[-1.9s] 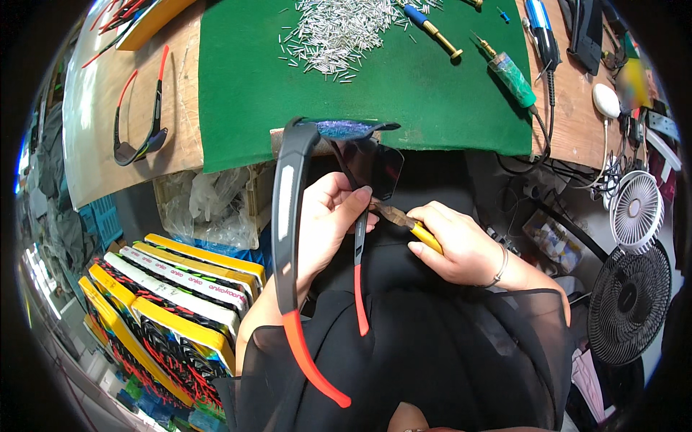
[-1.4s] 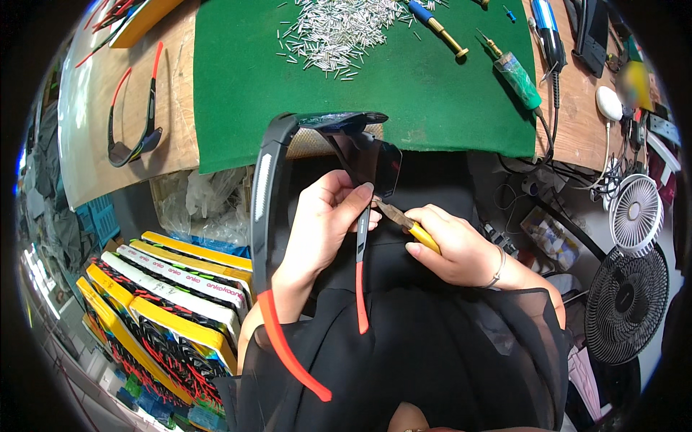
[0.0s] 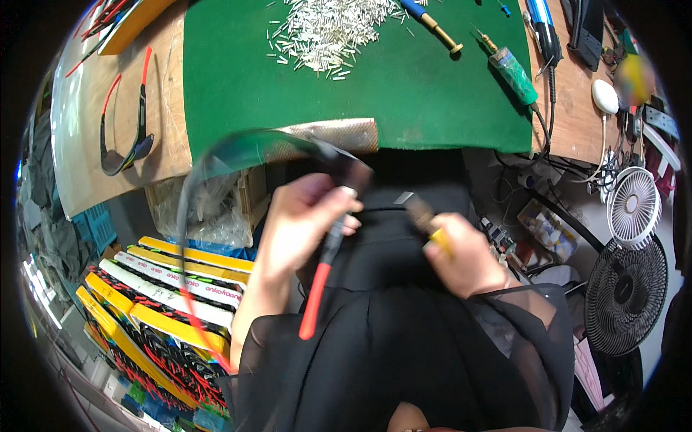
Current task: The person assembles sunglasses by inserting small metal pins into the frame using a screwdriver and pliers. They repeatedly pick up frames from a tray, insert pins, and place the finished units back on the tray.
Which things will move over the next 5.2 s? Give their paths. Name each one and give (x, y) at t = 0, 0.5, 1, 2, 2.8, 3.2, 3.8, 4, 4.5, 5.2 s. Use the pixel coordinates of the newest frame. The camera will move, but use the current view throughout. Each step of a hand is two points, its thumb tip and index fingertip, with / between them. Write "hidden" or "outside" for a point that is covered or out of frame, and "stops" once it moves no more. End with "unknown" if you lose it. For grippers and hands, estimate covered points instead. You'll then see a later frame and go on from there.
black sunglasses with red tips: (270, 146) (294, 117) (367, 122) (432, 92) (413, 139) (387, 126) (356, 139) (359, 143) (312, 146) (366, 138)
yellow-handled pliers: (432, 229) (512, 201) (576, 121) stops
green electric screwdriver: (510, 73) (510, 73) (510, 73) (510, 73) (510, 73) (510, 73) (510, 73) (510, 73) (513, 79) (448, 81)
left hand: (331, 180)/(332, 187) (359, 157)/(361, 163) (411, 173)/(409, 176) (398, 187)/(411, 171) (401, 186)/(413, 180) (394, 175)/(410, 178) (393, 172)/(409, 186) (390, 168)/(404, 181) (370, 164)/(385, 177) (389, 162)/(404, 177)
right hand: (432, 243)/(436, 221) (514, 217)/(520, 191) (514, 151)/(534, 100) (430, 126)/(423, 109) (432, 142)/(427, 132) (425, 139)/(423, 129) (408, 149)/(408, 134) (436, 152)/(438, 104) (494, 81)/(497, 52) (440, 97)/(430, 53)

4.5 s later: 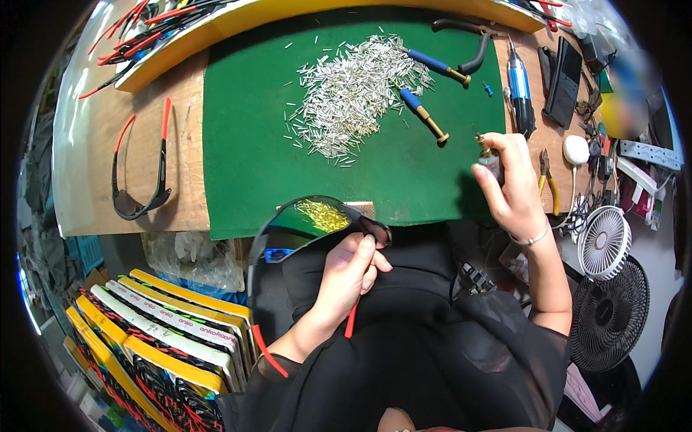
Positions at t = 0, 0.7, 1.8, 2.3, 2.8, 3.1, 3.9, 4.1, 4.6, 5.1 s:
black sunglasses with red tips: (319, 216) (364, 211) (347, 214) (353, 218) (352, 215) (349, 210) (367, 217) (351, 211) (349, 212) (351, 187)
green electric screwdriver: (490, 164) (435, 169) hidden hidden (415, 147) (421, 152) (435, 165) (434, 165) (425, 160) (464, 246)
left hand: (367, 235)/(379, 244) (383, 233)/(395, 244) (386, 236)/(396, 247) (387, 237)/(397, 247) (387, 239)/(397, 243) (388, 241)/(399, 241) (387, 243)/(396, 238) (389, 243)/(398, 239) (388, 242)/(395, 238) (391, 236)/(400, 233)
right hand: (474, 166)/(479, 141) (428, 182)/(423, 143) (410, 167)/(394, 135) (407, 165)/(392, 129) (406, 160)/(382, 131) (426, 183)/(411, 146) (423, 180)/(404, 148) (421, 179)/(404, 147) (414, 173)/(391, 142) (458, 252)/(428, 229)

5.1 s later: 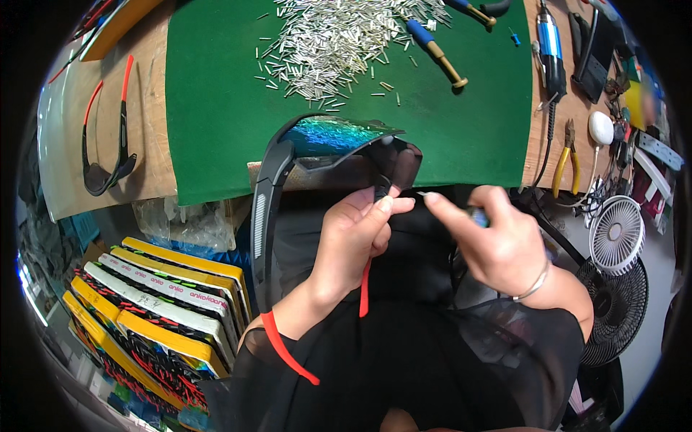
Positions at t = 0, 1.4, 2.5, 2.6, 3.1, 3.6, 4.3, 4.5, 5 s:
black sunglasses with red tips: (341, 138) (336, 130) (325, 120) (393, 148) (394, 143) (216, 226) (91, 177) hidden hidden
black sunglasses with red tips: (110, 179) (110, 179) (110, 179) (110, 179) (110, 179) (110, 179) (126, 190) (81, 124) hidden
green electric screwdriver: (476, 218) (440, 201) (486, 133) (491, 102) (517, 123) stops
left hand: (388, 199)/(399, 195) (379, 190)/(393, 188) (382, 192)/(393, 185) (391, 198)/(401, 187) (390, 188)/(399, 164) (180, 203)/(178, 192) (101, 184)/(93, 174) unknown
right hand: (467, 224)/(434, 194) (430, 210)/(422, 189) (487, 155)/(479, 119) (492, 120)/(500, 81) (437, 158)/(428, 137) (372, 166)/(360, 135) (409, 140)/(406, 138) (417, 141)/(414, 136) (410, 145)/(404, 136)

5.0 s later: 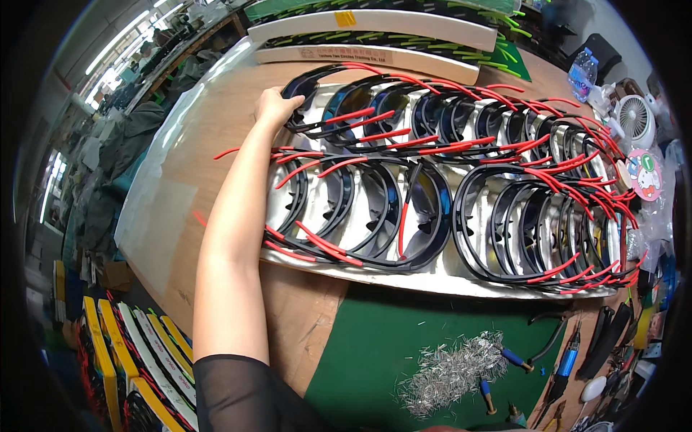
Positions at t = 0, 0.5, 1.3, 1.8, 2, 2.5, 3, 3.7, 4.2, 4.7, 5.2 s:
mirrored sunglasses with red tips: (438, 211) (438, 211) (426, 193) (448, 289) (328, 384) (199, 335) outside outside outside outside (426, 415)
mirrored sunglasses with red tips: (427, 211) (427, 211) (415, 184) (443, 212) (342, 340) (276, 324) stops
left hand: (297, 98)/(286, 92) (310, 109)/(294, 100) (411, 223)/(404, 215) (379, 266)/(393, 255) (282, 369)/(289, 378) (174, 345)/(176, 331) outside outside outside outside outside
right hand: (450, 427)/(450, 424) outside/(449, 426) (447, 428)/(449, 426) (448, 426)/(449, 426) (451, 427)/(452, 427) (451, 424)/(451, 424) outside outside outside outside outside/(470, 409)

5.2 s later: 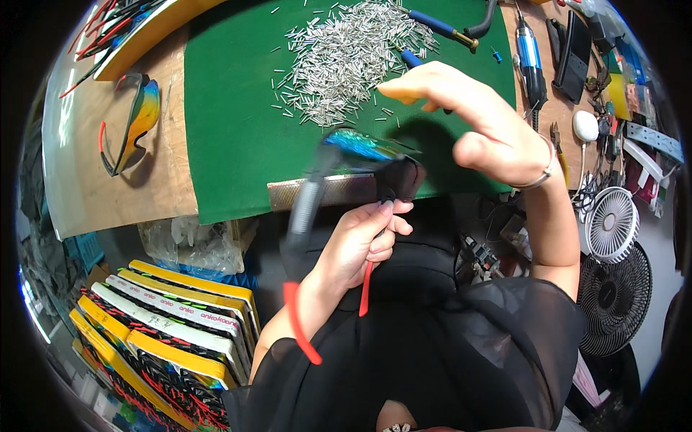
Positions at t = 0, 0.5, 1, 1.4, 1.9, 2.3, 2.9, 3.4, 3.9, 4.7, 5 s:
mirrored sunglasses with red tips: (368, 153) (323, 156) (330, 159) (331, 161) (333, 163) (334, 185) (332, 192) (333, 192) (334, 184) (336, 180) (342, 177)
blue and brass screwdriver: (416, 65) (440, 65) (439, 201) (441, 199) (423, 196) stops
right hand: (419, 146)/(405, 82) (435, 76)/(448, 66) (433, 202)/(433, 195) (433, 202)/(433, 195) (422, 199)/(430, 200) (426, 214)/(425, 196) (435, 218)/(428, 196) (421, 212)/(441, 211) (418, 206)/(436, 203) (420, 210)/(434, 194) (425, 212)/(437, 199)

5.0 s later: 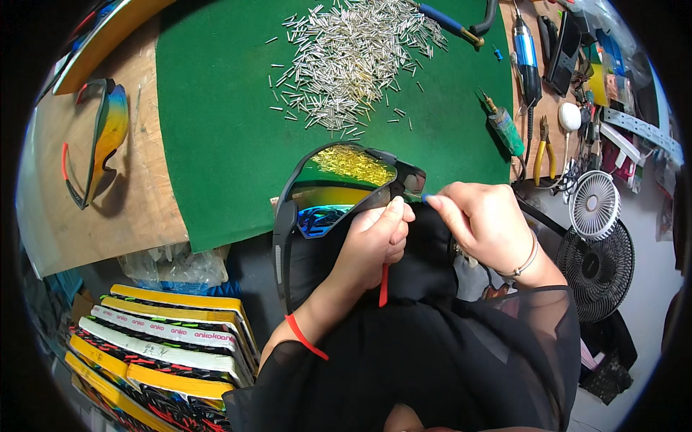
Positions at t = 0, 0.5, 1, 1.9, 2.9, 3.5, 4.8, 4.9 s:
mirrored sunglasses with red tips: (344, 181) (349, 176) (343, 172) (341, 172) (341, 175) (341, 174) (341, 199) (318, 230)
blue and brass screwdriver: (431, 200) (448, 206) (438, 201) (435, 201) (433, 201) (433, 198) (432, 66) (440, 76)
left hand: (397, 198)/(408, 217) (395, 196)/(409, 216) (394, 196)/(409, 217) (394, 195)/(407, 216) (394, 195)/(408, 216) (392, 195)/(407, 215) (398, 213)/(410, 219) (380, 217)/(392, 233)
right hand: (435, 213)/(445, 199) (433, 205)/(448, 195) (436, 217)/(453, 199) (435, 218)/(449, 205) (442, 213)/(452, 206) (437, 213)/(452, 203) (438, 82)/(445, 63) (452, 92)/(463, 69)

